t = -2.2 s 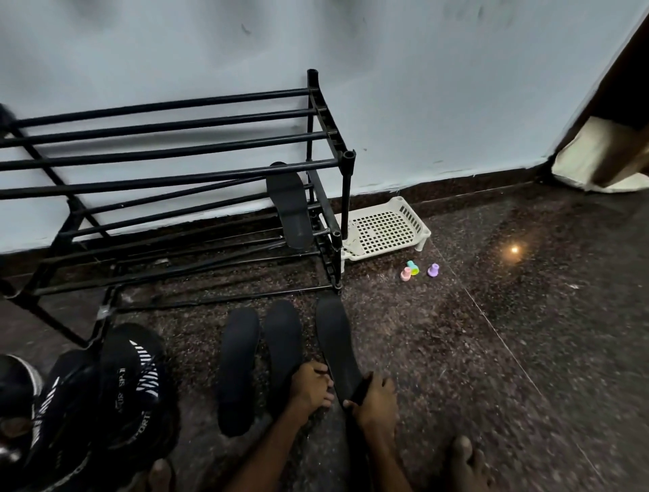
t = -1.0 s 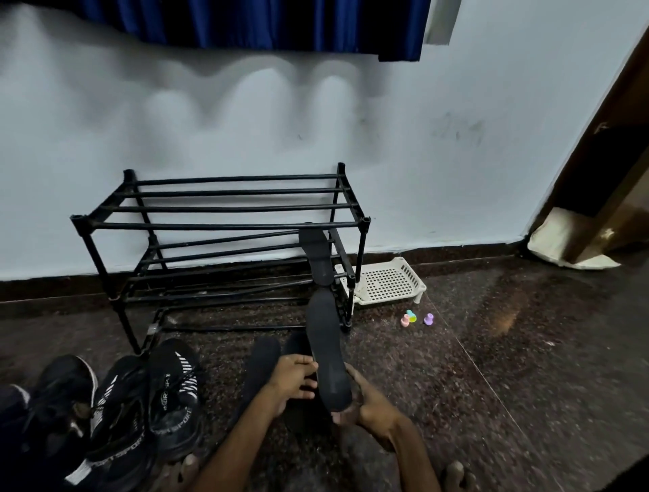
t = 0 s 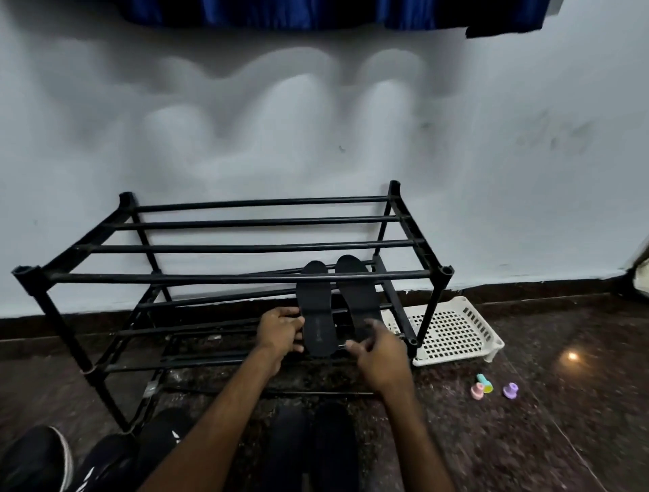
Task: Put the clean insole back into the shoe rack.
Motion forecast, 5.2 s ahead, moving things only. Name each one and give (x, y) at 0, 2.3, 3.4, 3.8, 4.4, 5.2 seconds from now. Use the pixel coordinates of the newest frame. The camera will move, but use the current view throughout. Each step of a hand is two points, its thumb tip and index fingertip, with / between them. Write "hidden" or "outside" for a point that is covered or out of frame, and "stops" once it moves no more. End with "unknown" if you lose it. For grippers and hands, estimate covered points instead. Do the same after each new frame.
black insole: (316, 309) (329, 306) stops
black insole: (334, 451) (334, 451) (334, 459) (310, 410) (282, 321) (274, 320)
left hand: (300, 321)/(299, 315) outside outside (280, 462)/(284, 442) (260, 333)/(265, 322) (230, 319)/(231, 313)
right hand: (346, 343)/(363, 321) outside outside (338, 481)/(327, 483) (279, 382)/(282, 364) (289, 379)/(291, 382)

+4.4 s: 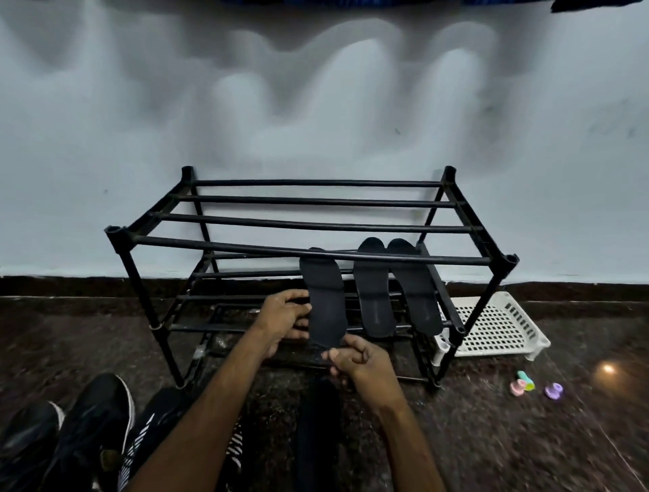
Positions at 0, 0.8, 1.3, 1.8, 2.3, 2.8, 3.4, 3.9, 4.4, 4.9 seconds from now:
black insole: (326, 299) (321, 296) (321, 296) (321, 296) (321, 296) (321, 296) (321, 296) (319, 290) stops
black insole: (317, 436) (317, 436) (317, 436) (318, 448) (317, 441) (277, 393) (278, 306) (277, 300) (274, 298) (276, 292)
left hand: (310, 307)/(313, 298) (280, 292)/(280, 287) (286, 456)/(289, 454) (294, 480)/(294, 471) (296, 474)/(296, 466) (246, 429)/(248, 421) (255, 314)/(257, 310) (255, 302)/(259, 306) (252, 302)/(257, 303) (255, 294)/(258, 297)
right hand: (330, 353)/(331, 338) (333, 354)/(334, 356) outside outside (339, 478)/(332, 484) (309, 446)/(301, 452) (331, 342)/(324, 356) (331, 331)/(325, 344) stops

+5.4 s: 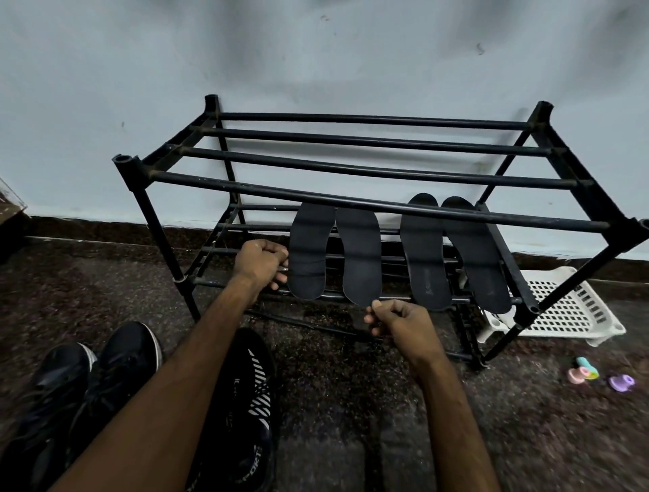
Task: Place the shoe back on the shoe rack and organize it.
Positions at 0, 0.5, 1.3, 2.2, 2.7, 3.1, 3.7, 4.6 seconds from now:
black sport shoe with white stripes: (165, 458) (165, 458) (170, 437) outside outside (474, 93) (455, 130) (442, 148)
black sport shoe with white stripes: (243, 408) (243, 408) (254, 397) (175, 187) outside (561, 108) (547, 131) (553, 134)
left hand: (282, 252)/(285, 255) (165, 374)/(174, 379) outside/(181, 479) unknown
right hand: (373, 300)/(368, 315) (291, 440)/(287, 452) (233, 486)/(235, 464) (66, 467)/outside outside (642, 119)/(593, 112) (614, 138)/(582, 135) (606, 155)/(582, 134)

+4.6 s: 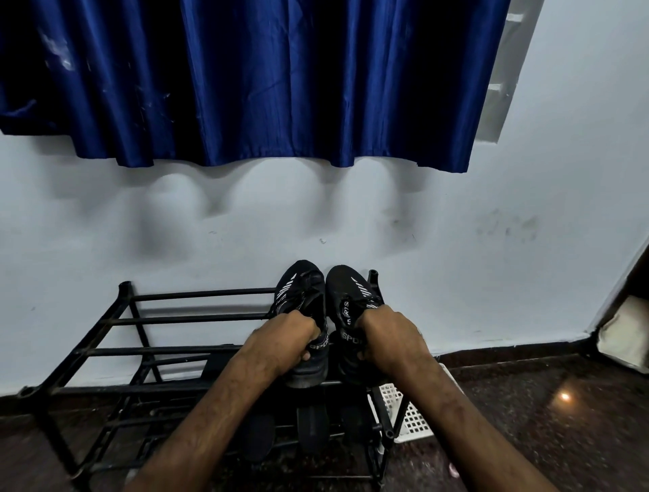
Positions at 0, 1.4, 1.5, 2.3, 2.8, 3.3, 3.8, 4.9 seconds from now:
black sport shoe with white stripes: (353, 319) hidden hidden hidden hidden hidden (346, 305) (346, 305)
black sneaker with white sole: outside outside outside hidden hidden outside outside (122, 297)
black sneaker with white sole: outside outside outside outside outside outside outside (169, 281)
left hand: (296, 344)/(301, 345) outside outside unknown
right hand: (369, 343)/(361, 325) outside outside outside outside outside outside (127, 329)/(127, 311)

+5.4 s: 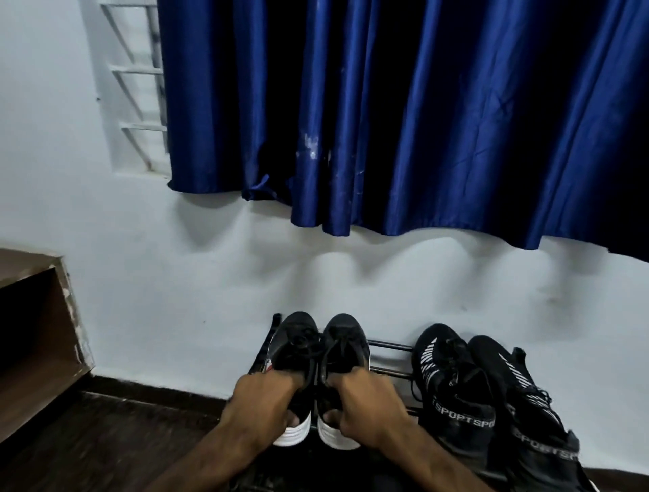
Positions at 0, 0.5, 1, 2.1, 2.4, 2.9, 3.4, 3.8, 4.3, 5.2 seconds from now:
black sneaker with white sole: (291, 373) (290, 381) (290, 379) (289, 380) (289, 380) (290, 377) (290, 376) (291, 377) (290, 389) (290, 389)
left hand: (294, 413)/(301, 379) (278, 336)/(306, 311) (290, 336)/(291, 334) (282, 325)/(286, 329) (288, 343)/(289, 335) (286, 356)/(298, 354) (277, 347)/(285, 345) (290, 374)/(293, 364) (322, 325)/(335, 316) (346, 356)/(347, 325)
right hand: (326, 408)/(331, 386) (304, 366)/(312, 340) (301, 347)/(313, 335) (305, 315)/(294, 309) (299, 352)/(296, 339) (314, 361)/(321, 354) (302, 333)/(311, 337) (318, 357)/(297, 363) (363, 336)/(351, 318) (345, 369)/(361, 356)

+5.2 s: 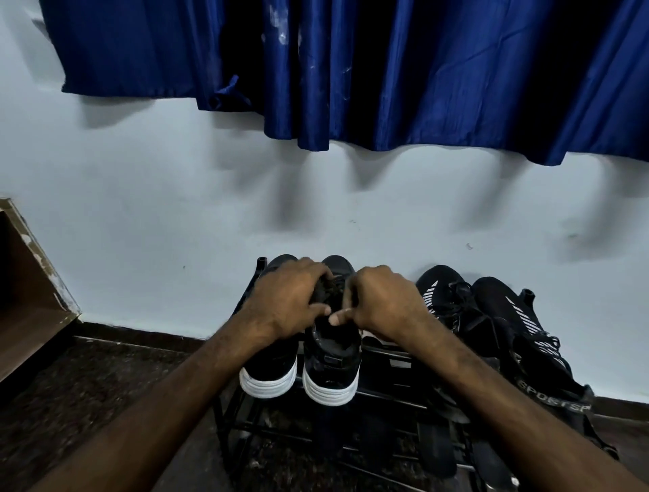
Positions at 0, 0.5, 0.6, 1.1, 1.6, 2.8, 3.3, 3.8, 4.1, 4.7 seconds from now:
black sport shoe with white stripes: (456, 325) (456, 325) (456, 325) (456, 325) (456, 325) (456, 325) (458, 343) (457, 343) (456, 343) (470, 351)
black sneaker with white sole: (272, 340) (269, 324) (264, 325) (266, 327) (264, 328) stops
black sneaker with white sole: (333, 333) (332, 327) (329, 329) (328, 330) (326, 332) (319, 326) stops
left hand: (332, 304)/(334, 269) (284, 347)/(258, 296) (274, 348)/(254, 300) (278, 350)/(259, 301) (281, 352)/(256, 301) (421, 302)/(428, 275) (446, 310)/(437, 309) (432, 299)/(423, 299) (432, 298)/(426, 304) (494, 301)/(508, 280)
right hand: (330, 319)/(349, 304) (342, 327)/(348, 316) (339, 327)/(346, 317) (336, 331)/(346, 326) (317, 301)/(344, 303) (472, 296)/(453, 270) (478, 311)/(467, 308) (481, 298)/(486, 297) (498, 316)/(498, 324) (493, 306)/(476, 307)

